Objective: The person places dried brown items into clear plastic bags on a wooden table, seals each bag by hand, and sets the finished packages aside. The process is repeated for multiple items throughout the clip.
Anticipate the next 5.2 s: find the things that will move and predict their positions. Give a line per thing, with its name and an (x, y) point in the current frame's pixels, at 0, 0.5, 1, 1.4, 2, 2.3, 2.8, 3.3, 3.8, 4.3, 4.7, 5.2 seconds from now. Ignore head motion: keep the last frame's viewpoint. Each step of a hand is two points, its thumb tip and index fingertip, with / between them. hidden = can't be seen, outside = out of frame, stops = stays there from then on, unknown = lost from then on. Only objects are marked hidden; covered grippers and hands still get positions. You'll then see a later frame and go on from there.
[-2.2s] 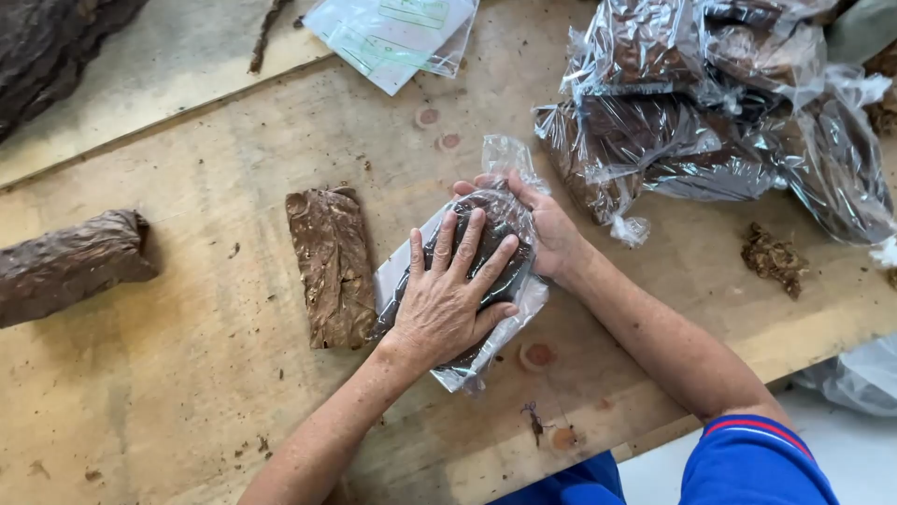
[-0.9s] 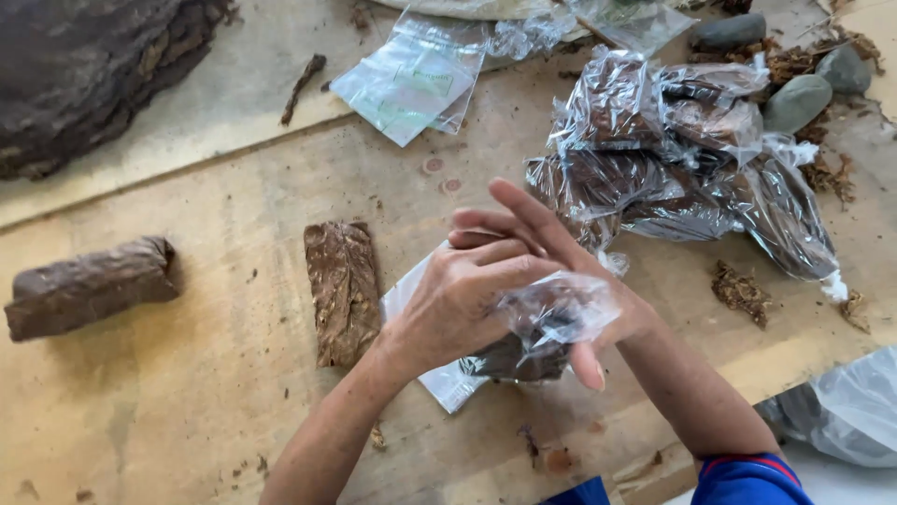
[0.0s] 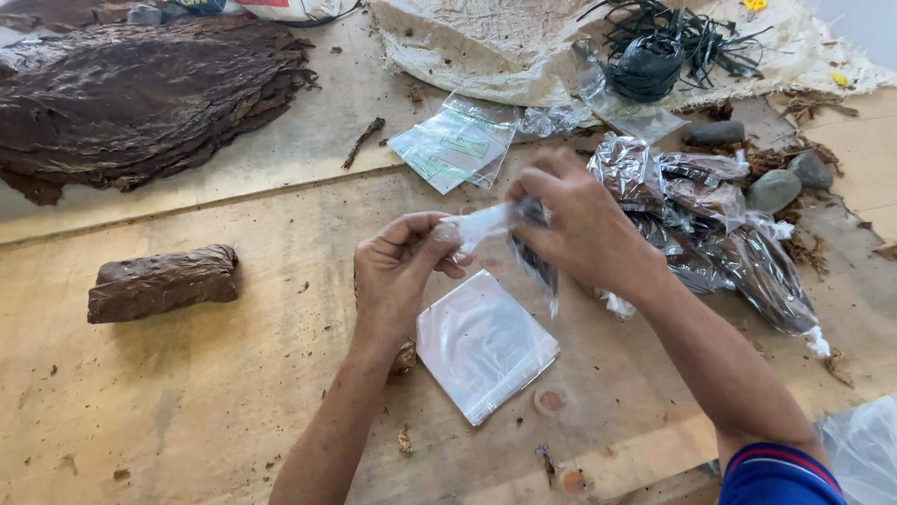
dark tobacco bundle in clear plastic bag: (530, 245) (441, 315) (517, 386) (516, 310) (479, 304) (484, 235) (483, 214) (483, 203) (500, 204) (497, 209) (490, 220) (572, 205)
left hand: (451, 235)/(452, 223) (540, 270)/(539, 272) (538, 323)/(553, 325) (509, 285)/(514, 284) (486, 257)/(493, 243) (499, 257)/(492, 249) (485, 240)/(482, 234) (480, 233)/(481, 230) (495, 233)/(498, 217) (488, 230)/(490, 225) (453, 210)/(448, 213) (403, 195)/(380, 177)
right hand: (508, 223)/(514, 209) (547, 309)/(545, 293) (586, 353)/(577, 353) (534, 312)/(530, 314) (503, 256)/(492, 255) (500, 252)/(489, 245) (493, 235)/(487, 232) (496, 240)/(496, 241) (508, 235)/(498, 235) (503, 239)/(490, 232) (487, 253)/(511, 204) (564, 212)/(569, 210)

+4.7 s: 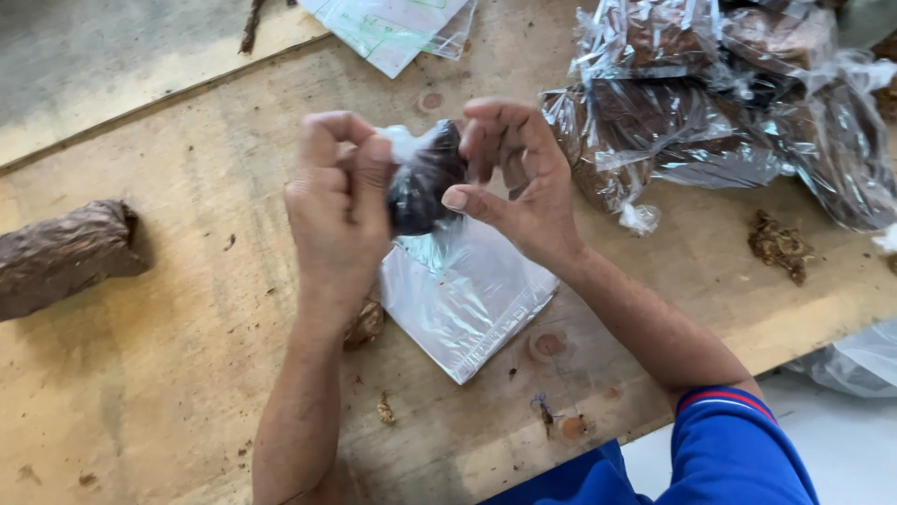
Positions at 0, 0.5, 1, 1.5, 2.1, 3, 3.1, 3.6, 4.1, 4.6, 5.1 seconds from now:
dark tobacco bundle in clear plastic bag: (423, 180) (520, 122) (747, 64) (818, 31) stops
clear plastic bag: hidden hidden hidden (467, 279) (479, 256) (385, 198) (390, 188) (353, 211) (433, 183) (462, 196) (375, 193)
left hand: (377, 139)/(374, 140) (277, 135)/(232, 102) (323, 211)/(305, 200) (368, 257)/(339, 245) (437, 217)/(438, 225) (374, 171)/(360, 190) (373, 176)/(370, 190) (337, 146)/(311, 170) (449, 207)/(400, 193) (476, 229)/(434, 213) (340, 133)/(333, 169)
right hand: (443, 195)/(473, 109) (560, 101)/(568, 91) (640, 56)/(641, 54) (497, 277)/(467, 263) (503, 233)/(474, 222) (436, 296)/(418, 229) (428, 301)/(404, 232) (426, 305)/(411, 245) (457, 239)/(485, 154) (477, 245)/(511, 196) (496, 328)/(519, 316)

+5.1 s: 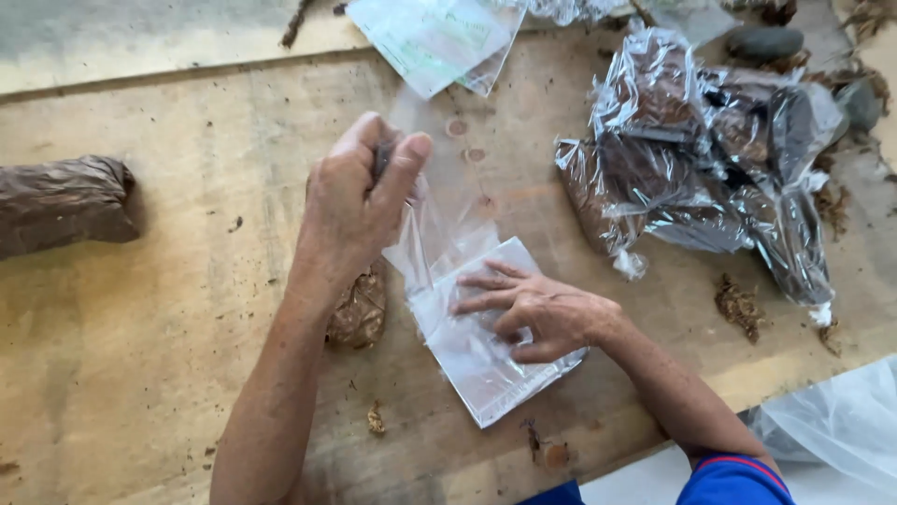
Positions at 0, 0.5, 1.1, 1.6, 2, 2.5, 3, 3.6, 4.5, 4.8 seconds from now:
clear plastic bag: (437, 203) (309, 163) (247, 178) (356, 134) (369, 148) (371, 154) (369, 152) (384, 173) (388, 176) (404, 192)
left hand: (422, 144)/(400, 175) (93, 75)/(159, 60) outside (205, 95)/(218, 106) (240, 114)/(251, 127) (225, 117)/(249, 135) (242, 117)/(261, 129) (254, 145)/(271, 153) (282, 146)/(295, 162) (287, 148)/(300, 151)
right hand: (502, 349)/(522, 342) (506, 366)/(527, 339) (464, 190)/(452, 190) (479, 135)/(480, 150) (487, 137)/(480, 163) (468, 149)/(469, 151) (480, 134)/(467, 159) (497, 158)/(492, 169) (498, 152)/(497, 158) (495, 147)/(502, 153)

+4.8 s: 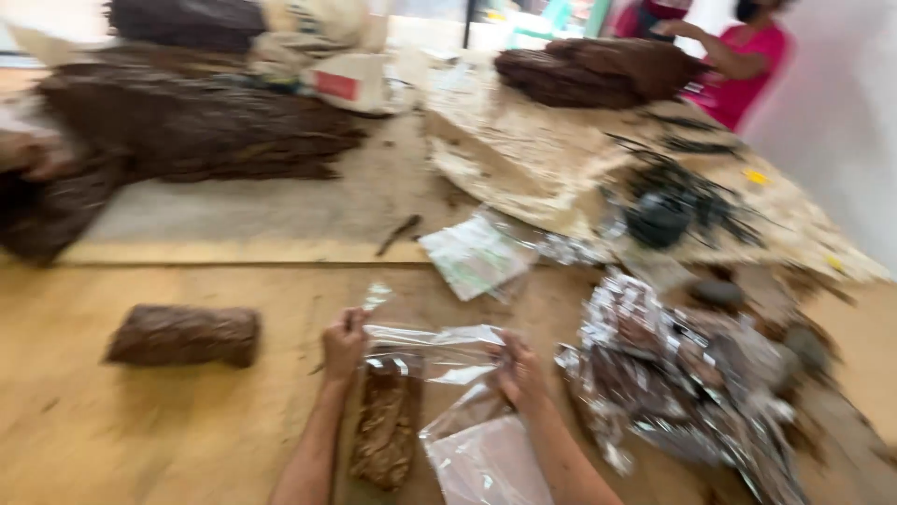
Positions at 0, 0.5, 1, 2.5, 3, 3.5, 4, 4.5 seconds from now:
clear plastic bag: (432, 351) (428, 344) (420, 341) (407, 370) (412, 371) (418, 371) (412, 334) (412, 332)
left hand: (358, 307)/(366, 310) (346, 306)/(353, 315) (339, 302)/(346, 309) (309, 318)/(312, 319) unknown
right hand: (504, 328)/(509, 333) (508, 329)/(499, 335) (499, 345)/(501, 353) (507, 351)/(480, 364) unknown

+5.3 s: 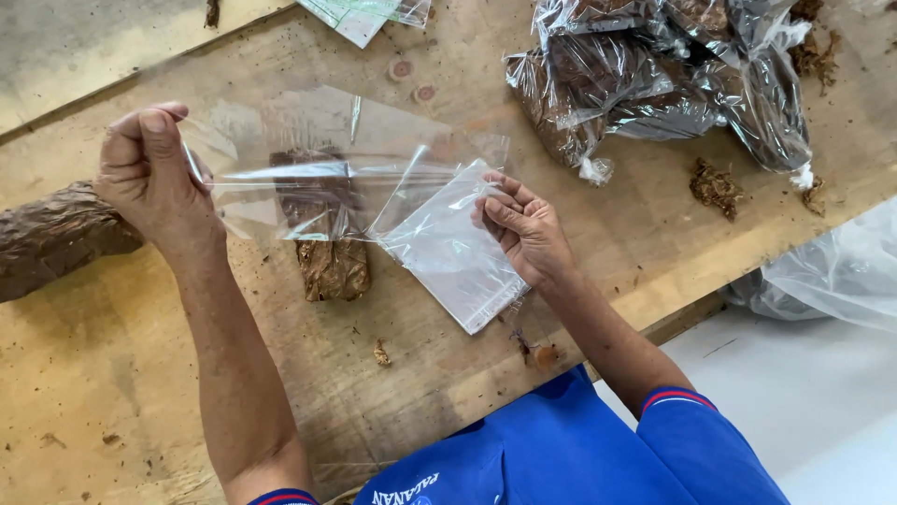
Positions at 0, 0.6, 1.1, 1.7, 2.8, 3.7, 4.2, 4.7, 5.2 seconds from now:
flat brown folded tobacco bundle: (322, 224) (322, 224) (322, 224) (322, 224) (322, 224) (322, 224) (328, 216) (322, 229) (413, 295)
clear plastic bag: (336, 168) (335, 206) (335, 209) (374, 110) (420, 194) (535, 120) (490, 126) (468, 165) (436, 154)
left hand: (149, 119)/(172, 120) (153, 152)/(166, 154) (139, 160)/(163, 163) (165, 89)/(147, 35) (411, 203)/(416, 202) (312, 208)/(262, 222) (353, 229)/(312, 209) (342, 247)/(316, 204) (422, 321)/(407, 260)
right hand: (492, 207)/(488, 179) (483, 221)/(494, 220) (488, 233)/(494, 226) (498, 219)/(515, 215) (526, 216)/(524, 230) (593, 154)/(585, 158) (510, 195)/(571, 151) (531, 191)/(534, 189) (481, 169)/(493, 168)

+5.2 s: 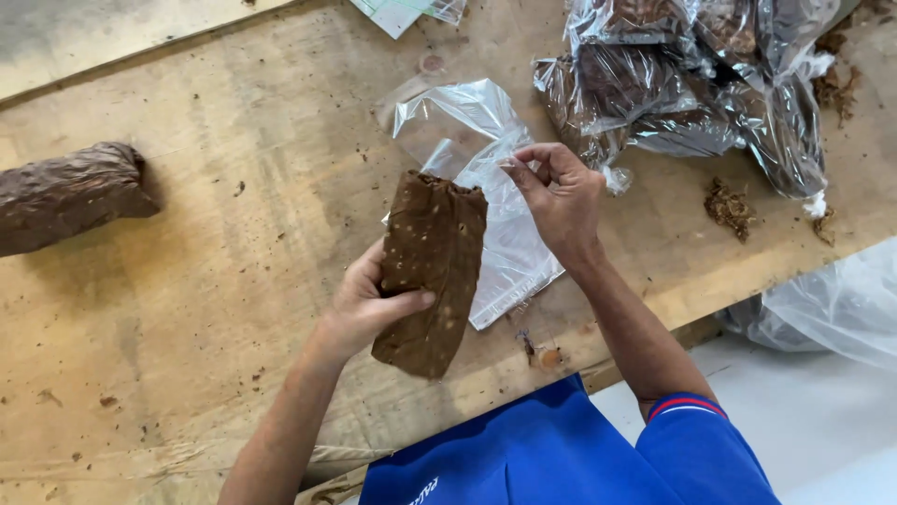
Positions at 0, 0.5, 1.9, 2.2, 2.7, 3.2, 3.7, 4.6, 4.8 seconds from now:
flat brown folded tobacco bundle: (430, 274) (427, 221) (416, 250) (403, 223) (432, 252) (456, 229) (403, 157) (391, 165) (387, 168)
clear plastic bag: (462, 140) (435, 109) (446, 131) (440, 157) (446, 185) (455, 160) (411, 81) (385, 102) (377, 105)
left hand: (434, 303)/(425, 241) (409, 259)/(409, 195) (428, 256)/(422, 225) (413, 230)/(400, 206) (397, 223)/(369, 216) (415, 251)/(423, 248) (418, 239)/(418, 204) (361, 218)/(370, 182) (373, 227)/(390, 196)
right hand: (505, 160)/(517, 159) (452, 150)/(450, 144) (447, 209)/(450, 197) (447, 249)/(447, 232) (436, 257)/(436, 241) (458, 227)/(463, 218) (428, 179)/(422, 184) (395, 191)/(408, 166) (395, 189)/(399, 175)

